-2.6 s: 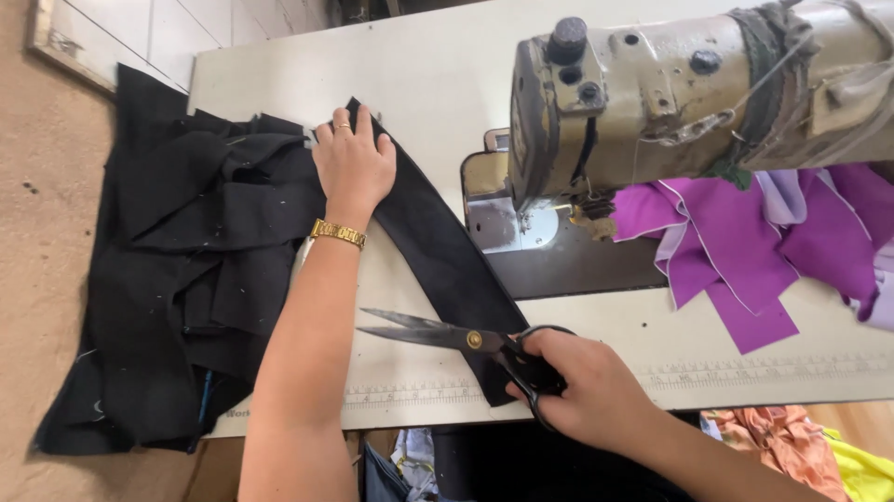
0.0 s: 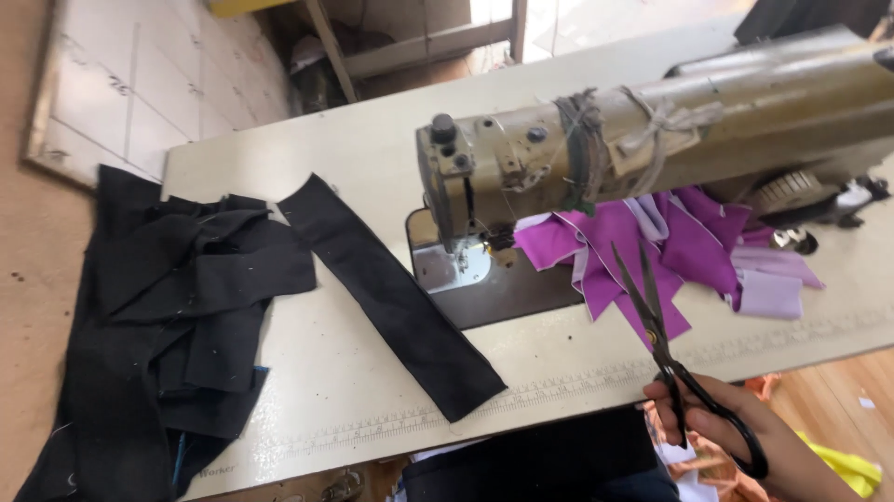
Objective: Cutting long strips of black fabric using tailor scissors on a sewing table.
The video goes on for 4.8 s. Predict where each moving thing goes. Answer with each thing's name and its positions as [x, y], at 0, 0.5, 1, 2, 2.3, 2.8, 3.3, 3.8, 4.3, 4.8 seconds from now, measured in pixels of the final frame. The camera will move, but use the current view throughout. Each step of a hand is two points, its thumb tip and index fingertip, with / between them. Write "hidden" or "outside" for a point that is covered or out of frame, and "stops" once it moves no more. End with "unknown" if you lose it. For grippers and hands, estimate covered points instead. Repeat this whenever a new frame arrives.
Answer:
black-handled tailor scissors: [662, 354] [650, 369] [602, 382] [576, 436] [564, 422] [566, 422] [563, 418] [555, 415] [556, 417] [549, 408]
long black fabric strip: [388, 296] [388, 296] [388, 296] [387, 290] [383, 289] [381, 287] [389, 294] [392, 298] [393, 301] [398, 311]
right hand: [684, 407]/[649, 390] [674, 428]/[636, 405] [643, 449]/[597, 417] outside [604, 489]/[614, 493] [600, 486]/outside [599, 477]/[614, 491] [593, 490]/[614, 488] [594, 492]/[603, 494] [604, 476]/[596, 477]

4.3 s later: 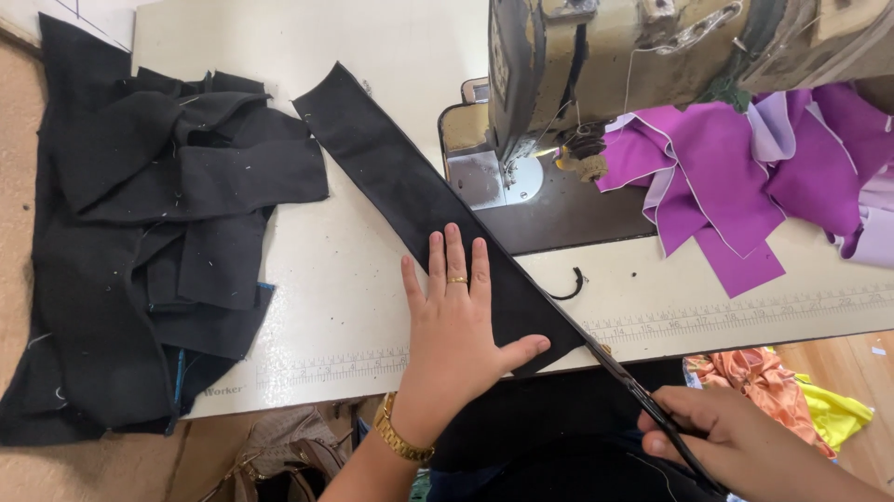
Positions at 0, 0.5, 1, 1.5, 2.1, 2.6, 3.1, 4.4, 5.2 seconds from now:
black-handled tailor scissors: [605, 358] [601, 349] [599, 354] [607, 356] [595, 344] [591, 347] [585, 335] stops
long black fabric strip: [433, 216] [438, 230] [445, 235] [452, 234] [467, 248] [470, 253] [489, 270] [506, 289] [518, 311]
left hand: [548, 340]/[480, 237] [540, 320]/[474, 215] [544, 330]/[476, 222] [547, 323]/[478, 217] [532, 308]/[455, 201] [540, 317]/[463, 206] [565, 341]/[481, 222] [549, 318]/[470, 195] [575, 353]/[487, 222]
right hand: [644, 441]/[652, 443] [661, 427]/[651, 427] [634, 437]/[659, 436] [642, 434]/[674, 444] [647, 412]/[643, 420] [621, 417]/[653, 431] [617, 409]/[655, 419] [612, 401]/[651, 413] [604, 396]/[642, 411]

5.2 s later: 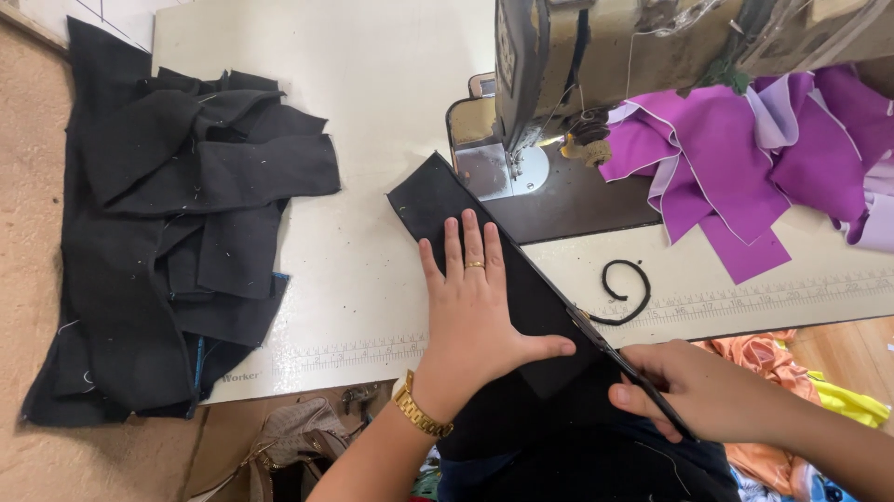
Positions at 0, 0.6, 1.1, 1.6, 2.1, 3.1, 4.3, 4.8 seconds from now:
black-handled tailor scissors: [585, 326] [583, 324] [584, 324] [584, 321] [579, 318] [553, 293] [546, 289] [546, 286]
long black fabric strip: [520, 307] [517, 304] [530, 326] [530, 327] [536, 341] stops
left hand: [577, 349]/[489, 221] [564, 327]/[488, 217] [543, 317]/[465, 193] [549, 322]/[467, 199] [576, 351]/[482, 223] [572, 350]/[475, 225] stops
right hand: [605, 391]/[643, 406] [611, 392]/[644, 411] [602, 388]/[648, 400] [600, 383]/[643, 400] [596, 381]/[640, 395] [561, 354]/[614, 374] [553, 345]/[603, 367] [552, 344]/[603, 366]

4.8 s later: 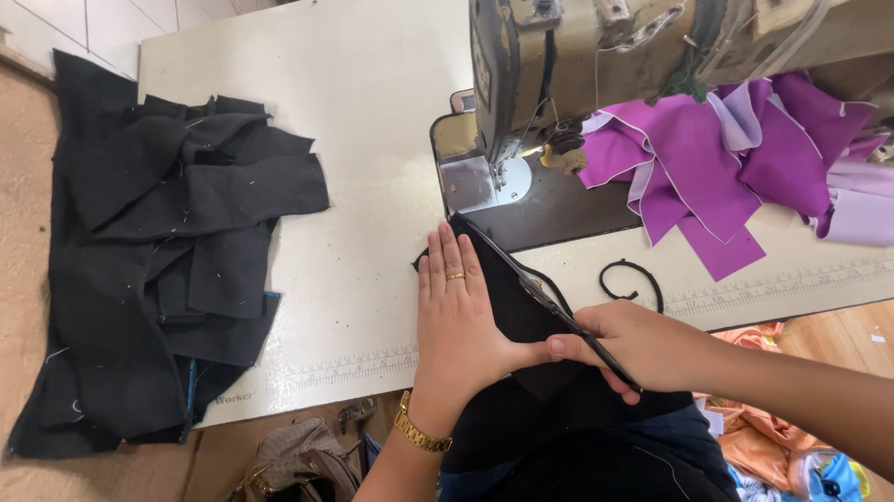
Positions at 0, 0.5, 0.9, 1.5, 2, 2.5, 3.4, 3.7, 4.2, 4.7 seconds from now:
black-handled tailor scissors: [535, 289] [541, 287] [523, 271] [535, 268] [588, 303] [651, 346] [575, 396] [564, 415] [589, 412] [633, 399]
long black fabric strip: [525, 342] [528, 342] [521, 337] [526, 333] [512, 356] [606, 445] outside outside outside hidden
thin curled black fabric trimming: [655, 284] [655, 284] [655, 284] [655, 284] [563, 287] hidden hidden hidden hidden hidden
left hand: [565, 347]/[460, 232] [564, 348]/[462, 232] [564, 354]/[461, 232] [555, 342]/[454, 234] [477, 298]/[431, 257] [602, 432]/[578, 389] outside outside outside [241, 350]/[219, 344]
right hand: [544, 345]/[595, 364] [554, 346]/[597, 360] [530, 320]/[578, 338] [562, 328]/[611, 328] [669, 351]/[645, 323] [655, 460]/[613, 378] [602, 476]/[611, 448] outside/[600, 466] [648, 464]/[641, 435] [706, 461]/[679, 407]

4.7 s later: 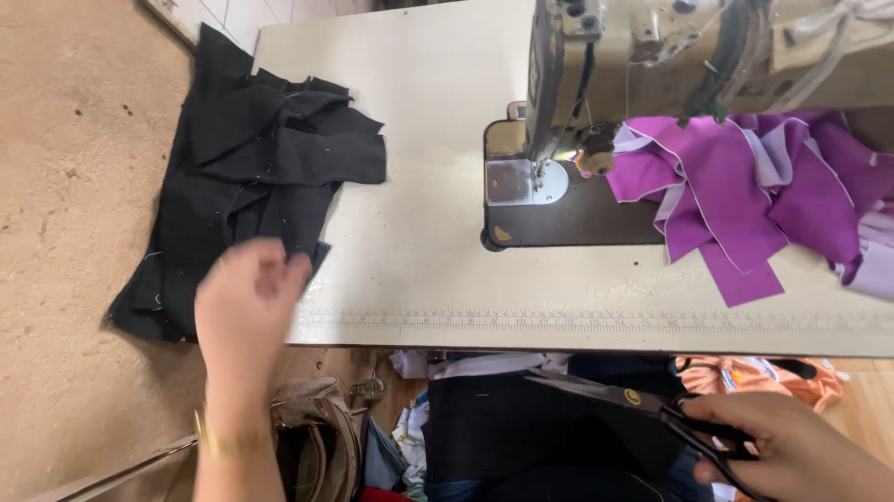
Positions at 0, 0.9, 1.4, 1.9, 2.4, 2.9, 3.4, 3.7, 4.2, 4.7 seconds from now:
black-handled tailor scissors: [634, 400] hidden hidden [647, 328] [640, 347] [667, 327] [627, 370] [619, 352] [703, 337] [616, 266]
long black fabric strip: [285, 155] [229, 72] [320, 47] [367, 132] [399, 190] [421, 202] [434, 193] [445, 206] stops
left hand: [300, 267]/[283, 260] outside outside unknown

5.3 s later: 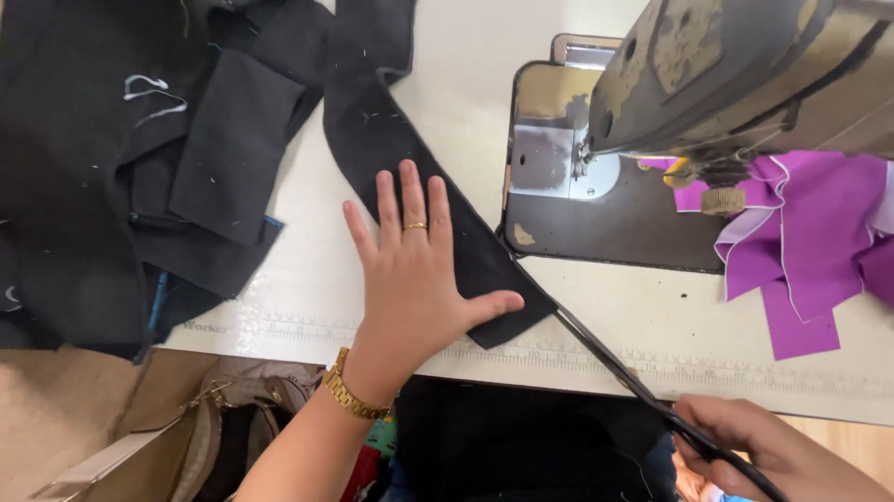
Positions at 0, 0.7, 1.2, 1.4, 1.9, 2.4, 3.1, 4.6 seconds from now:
black-handled tailor scissors: [631, 382] [614, 379] [618, 386] [614, 376] [614, 381] [604, 364] [604, 361] [600, 352]
long black fabric strip: [391, 160] [405, 170] [437, 174] [458, 177] [461, 182] [483, 215] [485, 217] [487, 230]
left hand: [523, 299]/[434, 175] [535, 315]/[451, 184] [558, 332]/[486, 197] [576, 345]/[506, 205] [575, 345]/[508, 206] [585, 373]/[523, 229] [549, 301]/[500, 152] [555, 319]/[506, 155]
right hand: [709, 459]/[700, 468] [648, 470]/[673, 467] [654, 476]/[675, 476] [639, 477]/[672, 469] [630, 464]/[680, 485] [617, 445]/[650, 457] [610, 438]/[633, 461] [597, 412]/[642, 456]

